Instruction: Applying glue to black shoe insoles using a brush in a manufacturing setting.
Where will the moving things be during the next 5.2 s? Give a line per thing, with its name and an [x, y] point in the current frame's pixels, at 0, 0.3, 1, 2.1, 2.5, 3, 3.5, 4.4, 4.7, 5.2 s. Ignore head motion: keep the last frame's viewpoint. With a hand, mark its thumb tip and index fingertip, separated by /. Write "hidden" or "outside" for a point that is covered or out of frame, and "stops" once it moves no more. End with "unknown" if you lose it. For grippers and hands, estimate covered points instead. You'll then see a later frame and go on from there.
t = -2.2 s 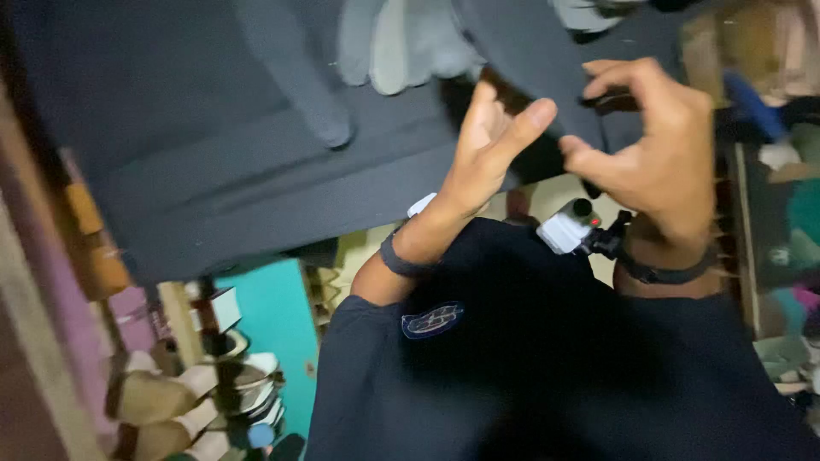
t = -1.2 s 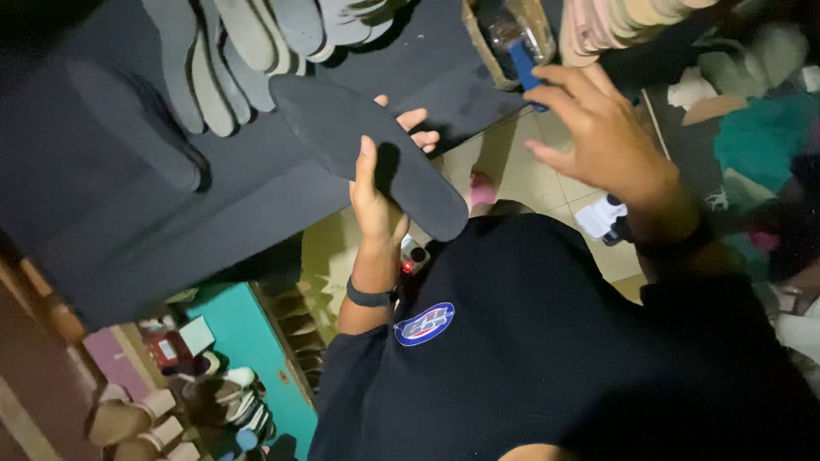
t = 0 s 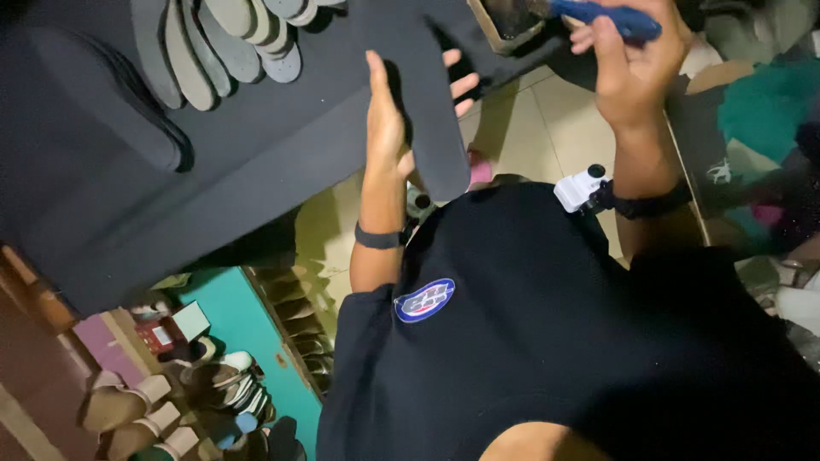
black shoe insole: [418, 83] [437, 77] [441, 86] [438, 76] [447, 79] [450, 82] [459, 78] [463, 83] [444, 83] [462, 83]
blue-handled glue brush: [583, 13] [586, 20] [626, 31] [495, 149] [589, 34] [539, 152] [556, 50] [570, 58] [537, 146] [584, 78]
left hand: [365, 56]/[442, 45] [369, 58]/[460, 40] [380, 71]/[461, 44] [369, 64]/[460, 38] [387, 70]/[476, 49] [379, 61]/[472, 33] [393, 62]/[487, 49] [395, 62]/[493, 42] [378, 53]/[474, 21] [396, 62]/[491, 43]
right hand: [602, 21]/[606, 2] [588, 26]/[586, 16] [603, 25]/[604, 7] [501, 179]/[509, 164] [580, 65]/[593, 40] [530, 157]/[535, 145] [537, 86]/[547, 61] [556, 83]/[574, 55] [523, 169]/[532, 157] [563, 98]/[581, 83]

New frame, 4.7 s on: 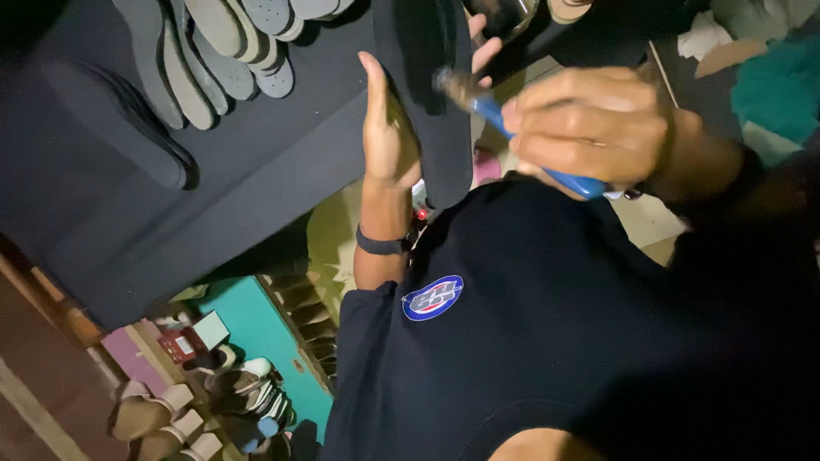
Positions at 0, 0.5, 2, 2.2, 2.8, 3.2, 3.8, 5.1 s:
black shoe insole: [429, 79] [447, 76] [462, 81] [442, 85] [435, 93] [441, 97] [447, 95] [414, 78]
blue-handled glue brush: [515, 131] [555, 55] [566, 30] [492, 95] [483, 105] [506, 96] [518, 108] [473, 133]
left hand: [359, 57]/[452, 13] [377, 64]/[472, 33] [402, 69]/[482, 52] [374, 62]/[457, 18] [378, 60]/[438, 25] [386, 68]/[441, 34] [377, 61]/[463, 30] [362, 67]/[430, 27]
right hand: [513, 157]/[520, 143] [546, 79]/[560, 61] [562, 46]/[572, 26] [483, 119]/[497, 108] [483, 137]/[494, 122] [498, 123]/[512, 110] [514, 125]/[521, 107] [479, 164]/[486, 147]

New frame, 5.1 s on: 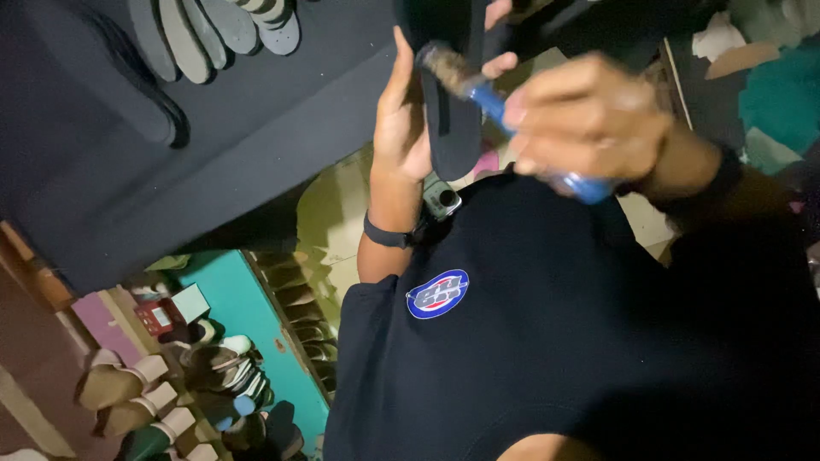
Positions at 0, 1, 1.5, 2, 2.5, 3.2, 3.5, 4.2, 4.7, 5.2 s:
black shoe insole: [446, 54] [459, 55] [441, 54] [449, 59] [462, 58] [463, 67] [443, 57] [457, 48] [444, 47] [431, 49]
blue-handled glue brush: [512, 122] [560, 140] [538, 171] [541, 100] [570, 88] [542, 98] [508, 176] [562, 91] [559, 124] [542, 156]
left hand: [391, 35]/outside [395, 36]/[494, 5] [382, 46]/[476, 8] [397, 61]/[479, 36] [417, 64]/[488, 33] [413, 62]/[478, 27] [390, 51]/[465, 11] [409, 52]/[486, 26] [387, 46]/[472, 20] [373, 44]/[457, 7]
right hand: [513, 156]/[525, 139] [560, 155]/[560, 136] [531, 186]/[536, 171] [532, 142]/[545, 126] [563, 118]/[567, 96] [531, 139]/[544, 117] [513, 216]/[511, 201] [548, 123]/[565, 93] [553, 148]/[563, 129] [543, 175]/[550, 159]

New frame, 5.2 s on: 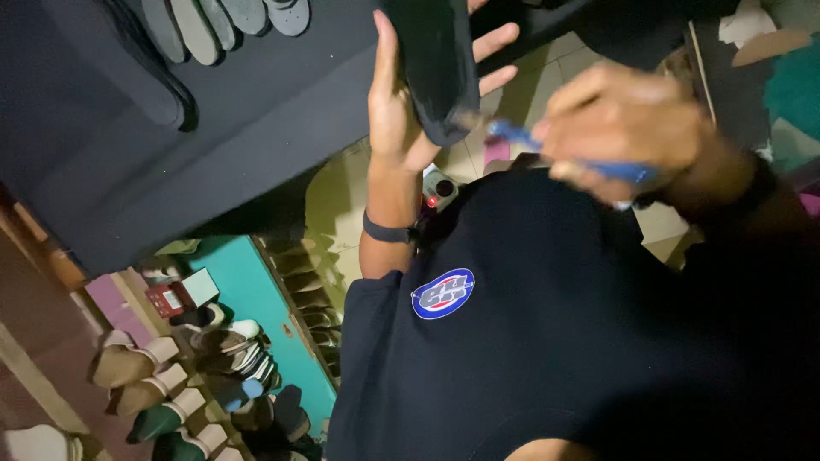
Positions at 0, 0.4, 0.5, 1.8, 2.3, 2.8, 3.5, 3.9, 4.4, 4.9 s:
black shoe insole: [433, 31] [437, 27] [423, 25] [420, 28] [390, 32] [383, 37] [352, 51] [322, 61] [313, 65] [319, 61]
blue-handled glue brush: [548, 146] [538, 118] [530, 162] [548, 117] [516, 142] [498, 132] [439, 168] [458, 15] [397, 122] [377, 124]
left hand: [372, 25]/outside [376, 22]/outside [364, 19]/outside [363, 28]/outside [335, 41]/outside [328, 49]/[399, 2] [303, 52]/[367, 9] [289, 94]/[368, 72] [283, 79]/[308, 38] [282, 70]/[305, 29]
right hand: [549, 166]/[557, 150] [533, 157]/[546, 138] [519, 186]/[531, 169] [546, 137]/[557, 122] [512, 169]/[521, 148] [494, 164]/[501, 141] [439, 185]/[446, 165] [465, 91]/[471, 45] [398, 143]/[398, 126] [385, 147]/[381, 137]

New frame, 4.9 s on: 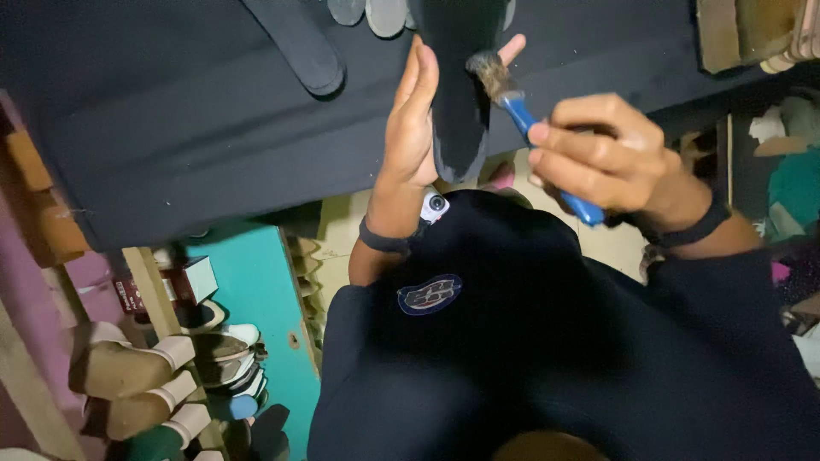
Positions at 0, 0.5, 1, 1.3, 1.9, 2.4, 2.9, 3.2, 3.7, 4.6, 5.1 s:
black shoe insole: [461, 54] [479, 58] [511, 62] [510, 66] [511, 67] [530, 70] [532, 70] [521, 72] [519, 66] [510, 55] [525, 67]
blue-handled glue brush: [533, 133] [554, 109] [615, 122] [657, 65] [588, 137] [648, 59] [668, 48] [568, 93] [619, 70] [540, 157] [641, 118]
left hand: [421, 50]/[458, 17] [447, 54]/[483, 25] [474, 79]/[507, 57] [471, 81]/[512, 57] [472, 82]/[506, 61] [494, 101]/[524, 66] [493, 98]/[522, 54] [490, 92]/[516, 49] [482, 77]/[513, 34] [479, 51]/[505, 10] [490, 62]/[516, 18]
right hand: [526, 158]/[539, 147] [551, 135]/[562, 127] [633, 127]/[636, 117] [663, 110]/[692, 78] [608, 146]/[618, 135] [647, 95]/[684, 67] [672, 92]/[698, 57] [589, 113]/[617, 101] [623, 111]/[652, 90] [553, 182]/[566, 173] [662, 151]/[678, 131]

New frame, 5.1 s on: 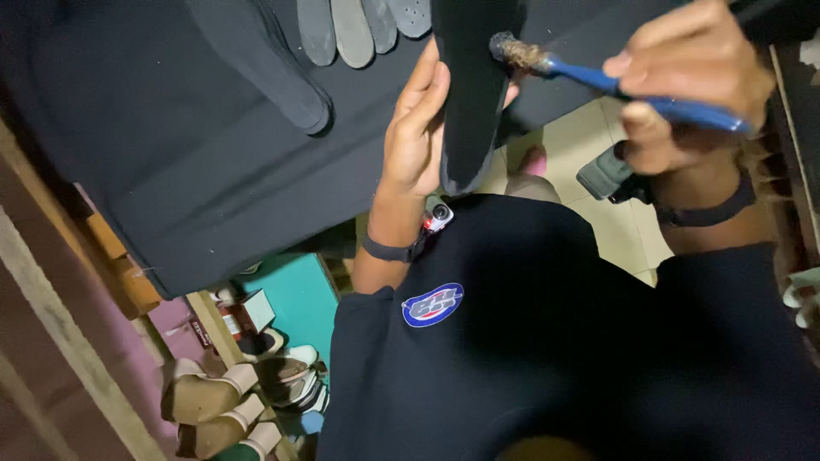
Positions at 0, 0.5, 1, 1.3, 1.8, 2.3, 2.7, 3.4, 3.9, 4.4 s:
black shoe insole: [474, 67] [487, 63] [503, 38] [544, 13] [562, 43] [601, 40] [713, 30] outside outside outside
blue-handled glue brush: [615, 86] [579, 138] [555, 174] [699, 77] [680, 46] [665, 46] [696, 38] stops
left hand: [438, 70]/[455, 23] [449, 56]/[471, 11] [459, 24]/outside [499, 12]/outside [529, 70]/[540, 13] [567, 72]/[586, 20] [672, 30]/outside outside outside outside
right hand: [614, 118]/[625, 95] [590, 139]/[591, 128] [564, 195]/[571, 182] [744, 96]/[748, 84] [733, 52]/[743, 36] [701, 82]/[734, 44] [810, 135]/outside outside outside outside

